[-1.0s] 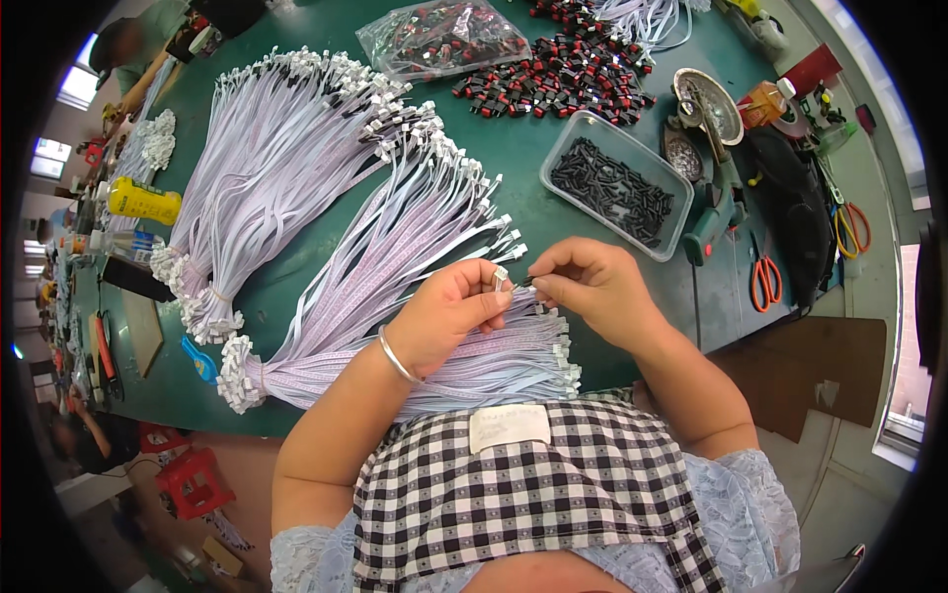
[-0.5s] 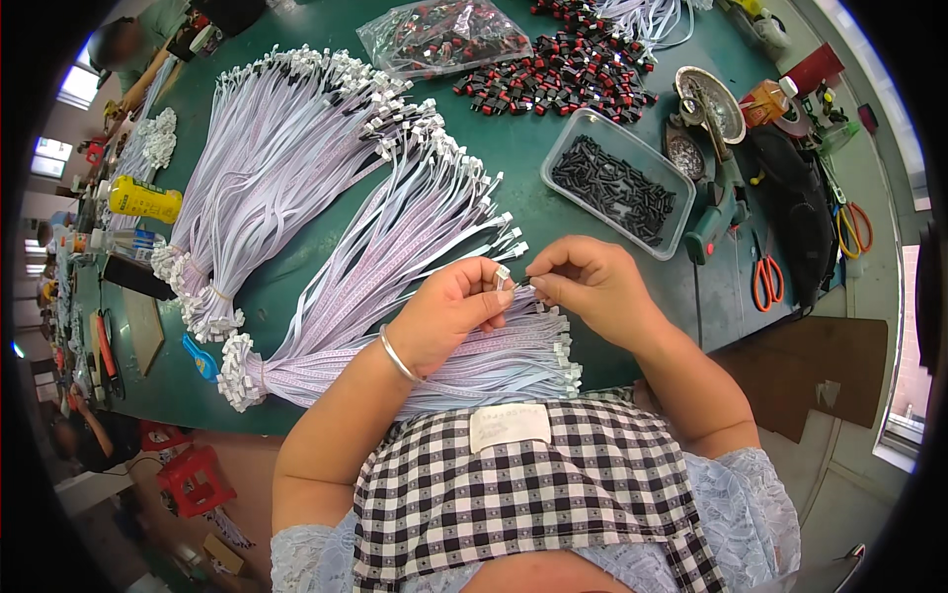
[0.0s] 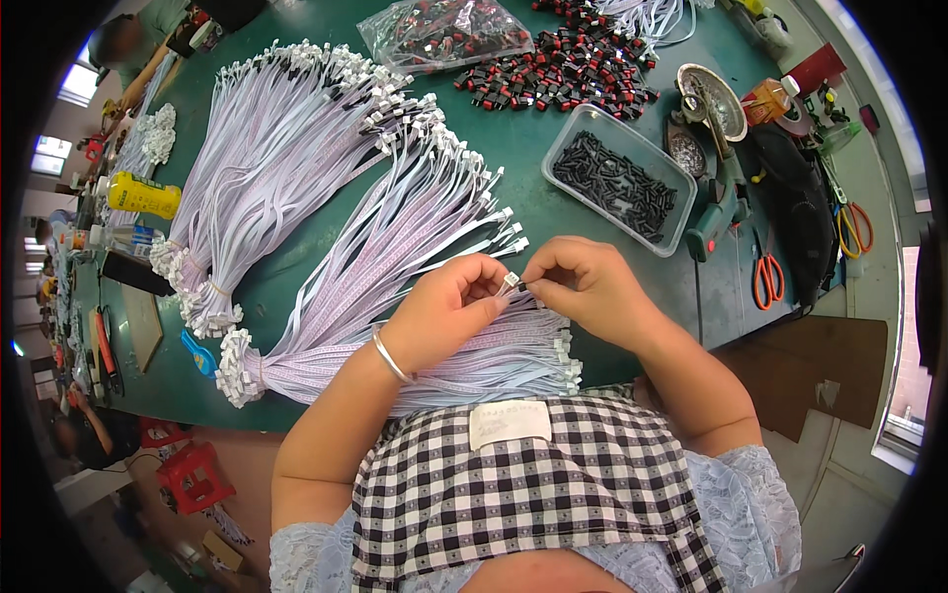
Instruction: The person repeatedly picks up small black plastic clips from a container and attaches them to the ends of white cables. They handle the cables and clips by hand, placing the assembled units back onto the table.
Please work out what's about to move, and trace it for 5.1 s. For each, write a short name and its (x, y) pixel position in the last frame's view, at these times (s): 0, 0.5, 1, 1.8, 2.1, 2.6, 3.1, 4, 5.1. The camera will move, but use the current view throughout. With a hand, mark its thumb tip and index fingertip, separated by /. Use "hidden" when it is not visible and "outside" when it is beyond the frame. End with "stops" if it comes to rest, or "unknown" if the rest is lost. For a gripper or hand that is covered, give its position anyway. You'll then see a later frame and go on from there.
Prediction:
white flat cable with connector: (507, 285) (516, 271) (507, 251) hidden hidden hidden hidden hidden hidden
left hand: (504, 305)/(508, 286) (495, 292)/(493, 256) (494, 270)/(494, 261) (508, 279)/(510, 274) (511, 284)/(512, 280) (510, 282)/(508, 280) (506, 283)/(505, 281) (494, 284)/(491, 280) (506, 291)/(508, 287)
right hand: (537, 286)/(531, 278) (519, 284)/(514, 259) (628, 203)/(627, 189) (599, 252)/(599, 243) (603, 292)/(598, 288) (595, 288)/(595, 283) (597, 269)/(583, 259) (682, 273)/(682, 263) (608, 271)/(605, 266)

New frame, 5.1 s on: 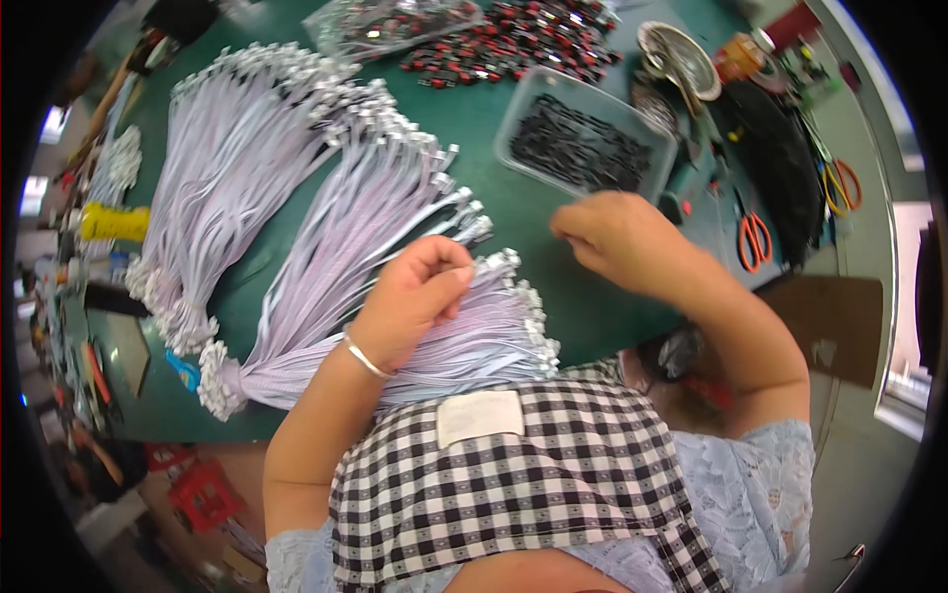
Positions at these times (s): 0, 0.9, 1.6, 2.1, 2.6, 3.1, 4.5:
left hand: (469, 275)/(471, 269) (476, 282)/(472, 275) (476, 275)/(473, 275) (474, 273)/(471, 273) (473, 270)/(472, 268) (478, 275)/(476, 273) (445, 268)/(446, 260)
right hand: (578, 243)/(573, 237) (512, 262)/(506, 251) (509, 267)/(506, 252) (508, 269)/(507, 257) (504, 262)/(504, 249) (508, 265)/(506, 254) (828, 154)/(837, 142)

